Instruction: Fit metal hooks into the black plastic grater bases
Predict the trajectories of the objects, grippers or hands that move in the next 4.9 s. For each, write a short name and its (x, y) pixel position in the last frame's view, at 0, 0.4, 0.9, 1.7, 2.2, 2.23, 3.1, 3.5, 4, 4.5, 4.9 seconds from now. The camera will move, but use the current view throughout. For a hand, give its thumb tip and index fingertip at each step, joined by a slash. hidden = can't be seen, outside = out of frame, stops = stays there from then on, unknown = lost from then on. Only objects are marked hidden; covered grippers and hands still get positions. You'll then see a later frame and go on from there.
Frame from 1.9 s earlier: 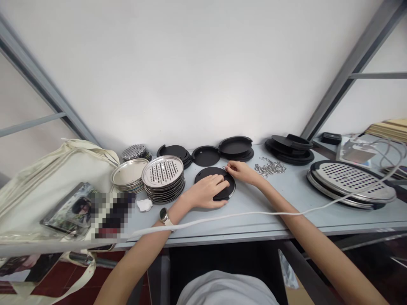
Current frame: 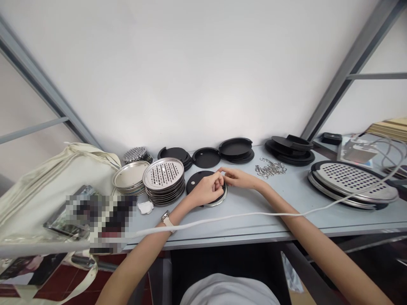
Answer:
round black grater base with metal rim: (207, 188) (208, 189) (212, 192) (215, 190) (215, 181) stops
small metal hook: (222, 174) hidden hidden (227, 181) (229, 180) (229, 180) (223, 187) (222, 190) stops
left hand: (221, 190)/(223, 186) (229, 207)/(228, 199) (230, 210)/(231, 201) (226, 182)/(221, 181) (227, 182)/(225, 179) (227, 181)/(224, 178) (225, 185)/(223, 184) (221, 190)/(221, 190) (222, 191)/(219, 189) stops
right hand: (223, 178)/(217, 177) (218, 175)/(216, 171) (219, 177)/(232, 181) (227, 179)/(235, 188) (228, 175)/(237, 181) (228, 173)/(238, 179) (226, 188)/(225, 190) stops

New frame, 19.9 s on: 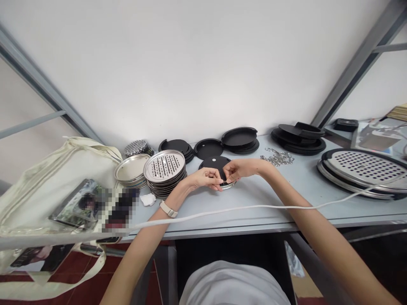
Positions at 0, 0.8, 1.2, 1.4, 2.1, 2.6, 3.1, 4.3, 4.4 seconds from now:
round black grater base with metal rim: (217, 173) (217, 173) (217, 172) (217, 172) (217, 172) (218, 172) (221, 174) (220, 184) (218, 187)
small metal hook: (225, 181) (224, 180) (226, 180) (225, 179) (225, 178) (226, 178) (236, 167) (234, 167) (236, 170)
left hand: (225, 182)/(221, 182) (225, 181)/(220, 181) (225, 179)/(220, 181) (225, 179)/(220, 181) (223, 173)/(216, 175) (209, 167)/(210, 161) (207, 164)/(204, 163) (219, 176)/(215, 175) (216, 182)/(215, 180)
right hand: (229, 183)/(232, 181) (229, 184)/(232, 181) (231, 183)/(232, 182) (231, 182)/(231, 182) (232, 181)/(232, 179) (236, 181)/(237, 180) (239, 171)/(242, 172) (235, 168)/(239, 170) (238, 173)/(242, 177)

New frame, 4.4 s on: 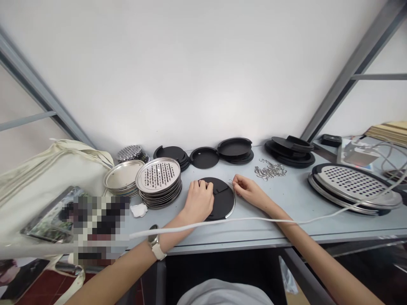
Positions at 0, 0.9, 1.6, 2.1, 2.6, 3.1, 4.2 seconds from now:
round black grater base with metal rim: (213, 198) (214, 215) stops
small metal hook: (231, 181) (230, 191) (230, 193) stops
left hand: (211, 193)/(210, 191) (227, 191)/(231, 193) (226, 192)/(230, 194) (225, 192)/(228, 193) (227, 185)/(228, 188) (230, 189)/(231, 188) (228, 202)/(223, 203)
right hand: (233, 184)/(237, 189) (232, 197)/(236, 200) (233, 200)/(236, 202) (234, 200)/(236, 203) (233, 199)/(235, 203) (233, 199)/(235, 203) (233, 200)/(238, 206)

